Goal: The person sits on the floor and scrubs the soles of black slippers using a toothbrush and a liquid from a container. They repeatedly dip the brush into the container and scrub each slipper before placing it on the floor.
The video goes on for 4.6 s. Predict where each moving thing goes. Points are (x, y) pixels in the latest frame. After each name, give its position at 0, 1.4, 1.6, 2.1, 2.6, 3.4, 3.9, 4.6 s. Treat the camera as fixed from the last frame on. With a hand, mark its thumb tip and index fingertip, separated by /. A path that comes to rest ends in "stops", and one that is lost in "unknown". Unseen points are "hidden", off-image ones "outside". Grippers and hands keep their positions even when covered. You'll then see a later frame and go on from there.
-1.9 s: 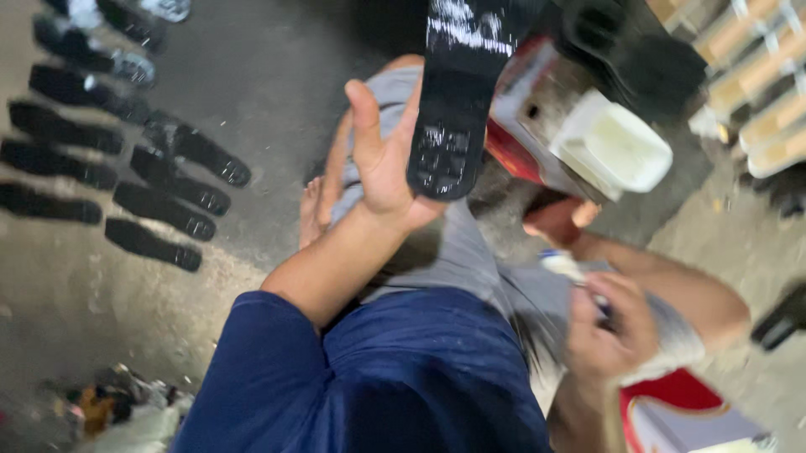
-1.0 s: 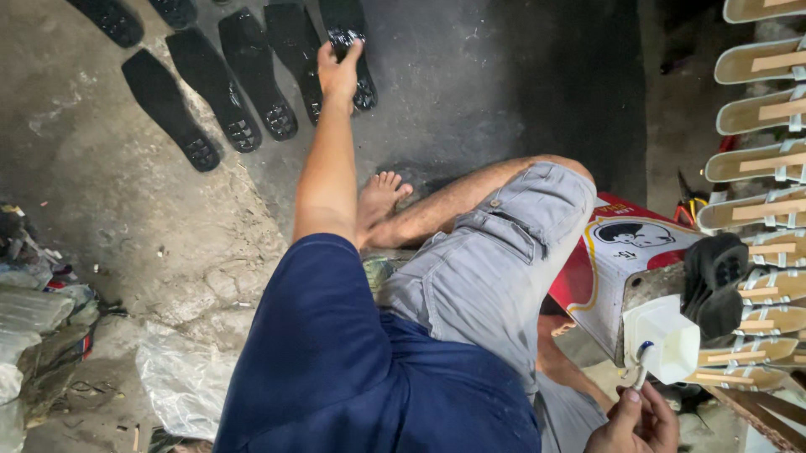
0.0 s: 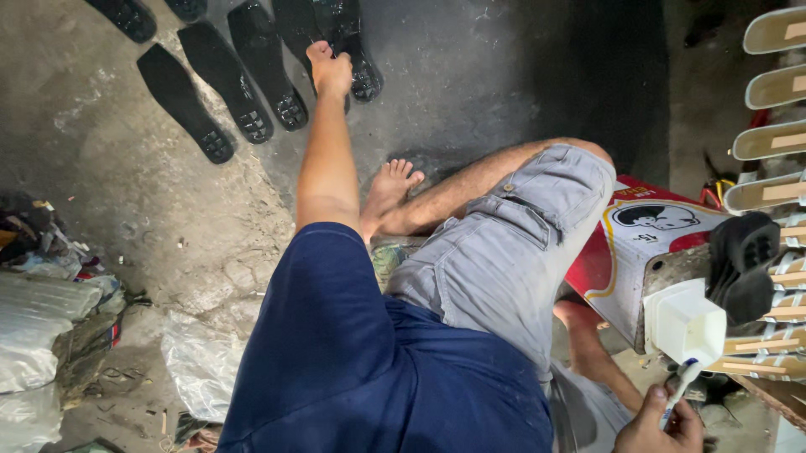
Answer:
white and blue toothbrush: (673, 399) outside outside outside outside outside outside outside
black slipper sole: (349, 44) (416, 96) stops
black slipper sole: (748, 268) (617, 330) (572, 329) (547, 335) (564, 384) (569, 382) (574, 375) (548, 344)
left hand: (347, 45)/(319, 31) (699, 365)/(710, 382) (688, 373)/(706, 412) (639, 354)/(637, 370) (685, 396)/(694, 422) (677, 383)/(680, 438) (682, 370)/(691, 432) (629, 348)/(631, 380)
right hand: (656, 391)/(665, 391) outside/(681, 449) outside outside outside outside outside outside

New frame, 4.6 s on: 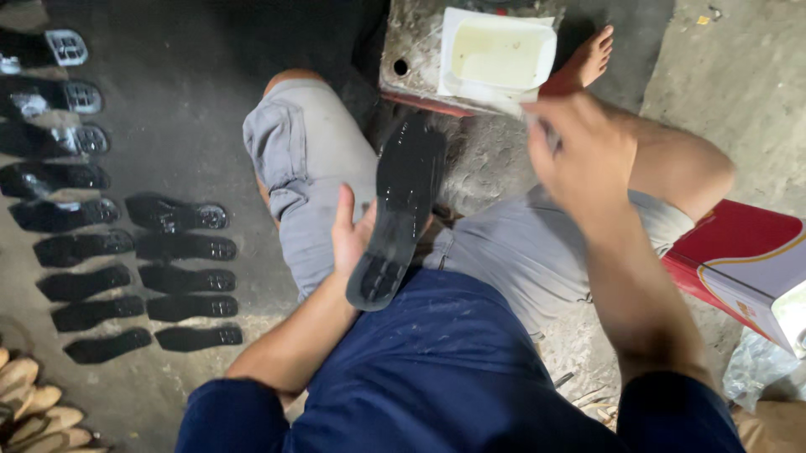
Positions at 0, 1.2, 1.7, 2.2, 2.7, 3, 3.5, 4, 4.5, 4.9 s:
white and blue toothbrush: (535, 116) (460, 171) (439, 257) (455, 228) (504, 160) (537, 69) (465, 208) (474, 197) (479, 239) (450, 248)
black slipper sole: (398, 211) (438, 192) (425, 164) (407, 161) (387, 140) (408, 147) (414, 123) (446, 125) (441, 124) (408, 113)
left hand: (332, 180)/(409, 173) (315, 184)/(433, 157) (280, 196)/(396, 135) (281, 172)/(395, 138) (288, 142)/(384, 109) (306, 162)/(396, 129) (302, 163)/(387, 107) (316, 164)/(415, 114) (303, 152)/(405, 102) (254, 160)/(358, 90)
right hand: (531, 131)/(526, 120) (486, 192)/(477, 175) (459, 255)/(449, 245) (474, 221)/(467, 205) (522, 168)/(521, 161) (548, 76)/(546, 61) (482, 213)/(474, 196) (491, 208)/(485, 197) (496, 238)/(481, 227) (472, 242)/(465, 235)

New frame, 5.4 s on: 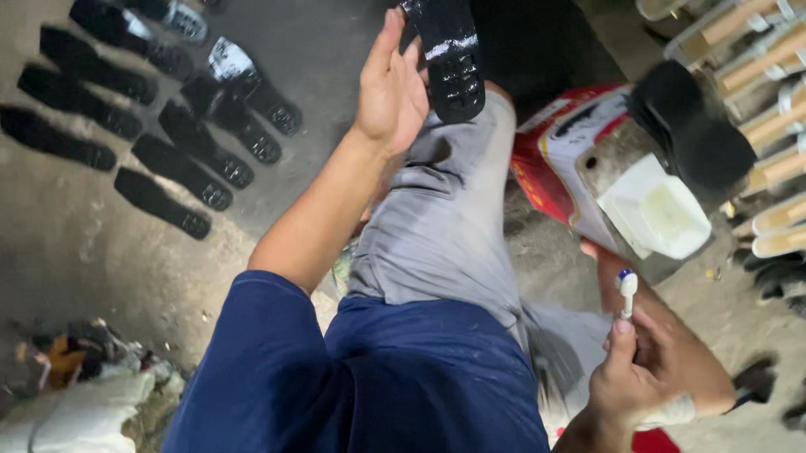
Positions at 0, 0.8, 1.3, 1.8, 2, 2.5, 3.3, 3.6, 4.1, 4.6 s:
white and blue toothbrush: (626, 312) (524, 222) (605, 280) (604, 284) (636, 213) (760, 89) (728, 246) (713, 222) (619, 266) (664, 259)
black slipper sole: (443, 44) (422, 50) (299, 56) (295, 43) (285, 25) stops
black slipper sole: (693, 126) (693, 126) (693, 126) (693, 126) (693, 126) (794, 153) (584, 236) (516, 246) (531, 257) (521, 260)
left hand: (386, 21)/outside (326, 1)/(402, 5) (287, 31)/(279, 50) (294, 23)/(267, 43) (326, 51)/(296, 29) (487, 132)/(488, 101) (614, 221)/(649, 230) (547, 213)/(583, 224) (548, 174)/(601, 220) (518, 165)/(589, 233)
right hand: (622, 317)/(635, 307) (533, 233)/(537, 219) (608, 299)/(609, 280) (604, 292)/(615, 292) (614, 204)/(639, 197) (725, 124)/outside (720, 273)/(734, 262) (713, 247)/(720, 237) (614, 282)/(628, 267) (653, 279)/(670, 267)

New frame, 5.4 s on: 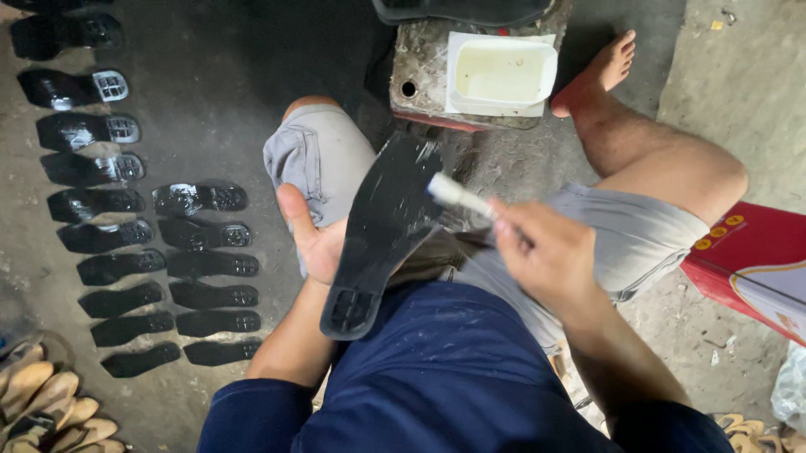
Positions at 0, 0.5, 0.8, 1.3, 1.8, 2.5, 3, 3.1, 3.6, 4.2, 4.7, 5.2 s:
white and blue toothbrush: (486, 210) (510, 168) (473, 242) (528, 86) (474, 181) (443, 242) (442, 253) (452, 233) (454, 218) (555, 105) (540, 143) (443, 222)
black slipper sole: (382, 234) (391, 241) (387, 221) (401, 214) (416, 205) (417, 196) (413, 195) (417, 199) (403, 190) (413, 176) (384, 161) (419, 147)
left hand: (278, 201)/(402, 196) (282, 202)/(406, 194) (300, 181)/(396, 167) (315, 197)/(407, 181) (310, 186)/(423, 158) (305, 190)/(407, 139) (300, 188)/(409, 144) (302, 187)/(413, 149) (296, 185)/(401, 143) (317, 177)/(404, 151) (289, 189)/(378, 148) (311, 193)/(408, 140)
right hand: (500, 216)/(493, 197) (521, 184)/(520, 167) (499, 235)/(491, 229) (549, 106)/(548, 96) (483, 207)/(480, 192) (459, 247)/(454, 239) (465, 241)/(458, 228) (472, 231)/(467, 215) (472, 227)/(467, 215) (550, 119)/(545, 108) (551, 151)/(546, 140) (462, 225)/(454, 215)

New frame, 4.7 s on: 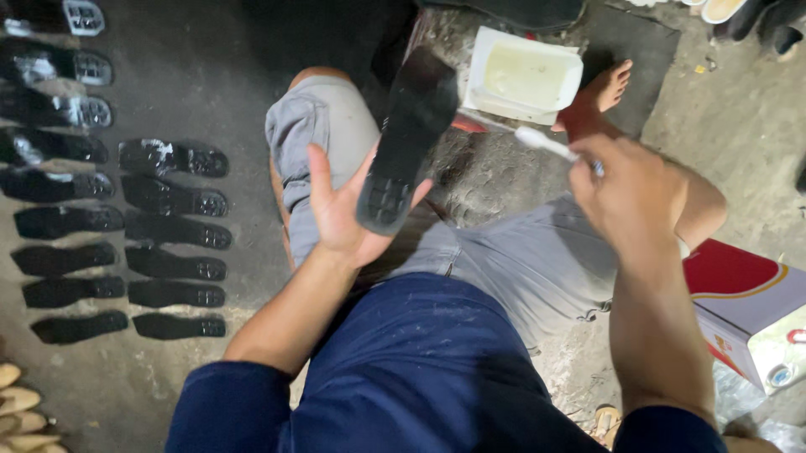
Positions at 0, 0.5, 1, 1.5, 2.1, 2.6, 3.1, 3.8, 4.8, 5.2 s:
white and blue toothbrush: (564, 151) (463, 213) (469, 234) (463, 225) (537, 210) (555, 214) (523, 202) outside (567, 103) (577, 157)
black slipper sole: (405, 141) (446, 136) (438, 149) (407, 121) (195, 73) (166, 133) (158, 133) hidden (189, 113) (189, 113)
black slipper sole: (523, 11) (523, 11) (523, 11) (523, 11) (523, 11) (523, 11) (523, 11) outside (375, 225) (387, 213)
left hand: (303, 152)/(401, 127) (333, 161)/(440, 123) (334, 149)/(446, 132) (286, 152)/(408, 107) (162, 73)/(184, 40) (164, 116)/(175, 127) (191, 124)/(180, 137) (314, 126)/(326, 95) (386, 201)/(429, 185) (315, 157)/(425, 156)
right hand: (573, 161)/(570, 150) (481, 220)/(477, 208) (495, 233)/(484, 220) (476, 229)/(473, 220) (538, 220)/(541, 206) (559, 226)/(562, 215) (525, 219)/(532, 207) outside (579, 127)/(578, 108) (585, 169)/(583, 157)

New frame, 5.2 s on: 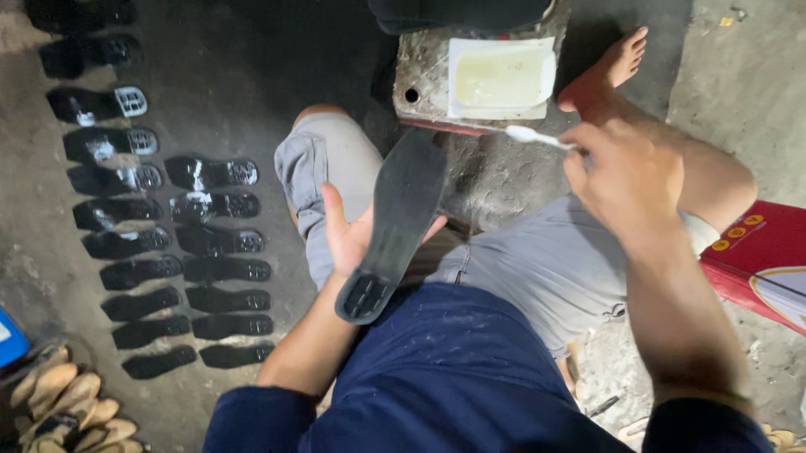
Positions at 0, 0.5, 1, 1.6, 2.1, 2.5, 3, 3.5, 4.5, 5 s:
white and blue toothbrush: (554, 142) (464, 203) (480, 202) (482, 221) (489, 201) (523, 106) (517, 175) (454, 227) (461, 201) (470, 197)
black slipper sole: (397, 226) (428, 236) (415, 235) (395, 230) (403, 224) (418, 232) (412, 197) (433, 198) (428, 184) (411, 182)
left hand: (316, 189)/(413, 169) (346, 191)/(454, 181) (324, 198)/(437, 177) (300, 199)/(419, 183) (305, 193)/(418, 179) (353, 198)/(427, 189) (312, 187)/(410, 156) (316, 192)/(429, 162) (297, 194)/(407, 152) (295, 183)/(391, 154)
right hand: (565, 152)/(561, 141) (482, 215)/(478, 201) (497, 217)/(487, 205) (501, 221)/(494, 208) (509, 214)/(499, 204) (540, 124)/(538, 117) (528, 186)/(526, 170) (471, 229)/(464, 217) (472, 218)/(469, 206) (487, 206)/(483, 195)

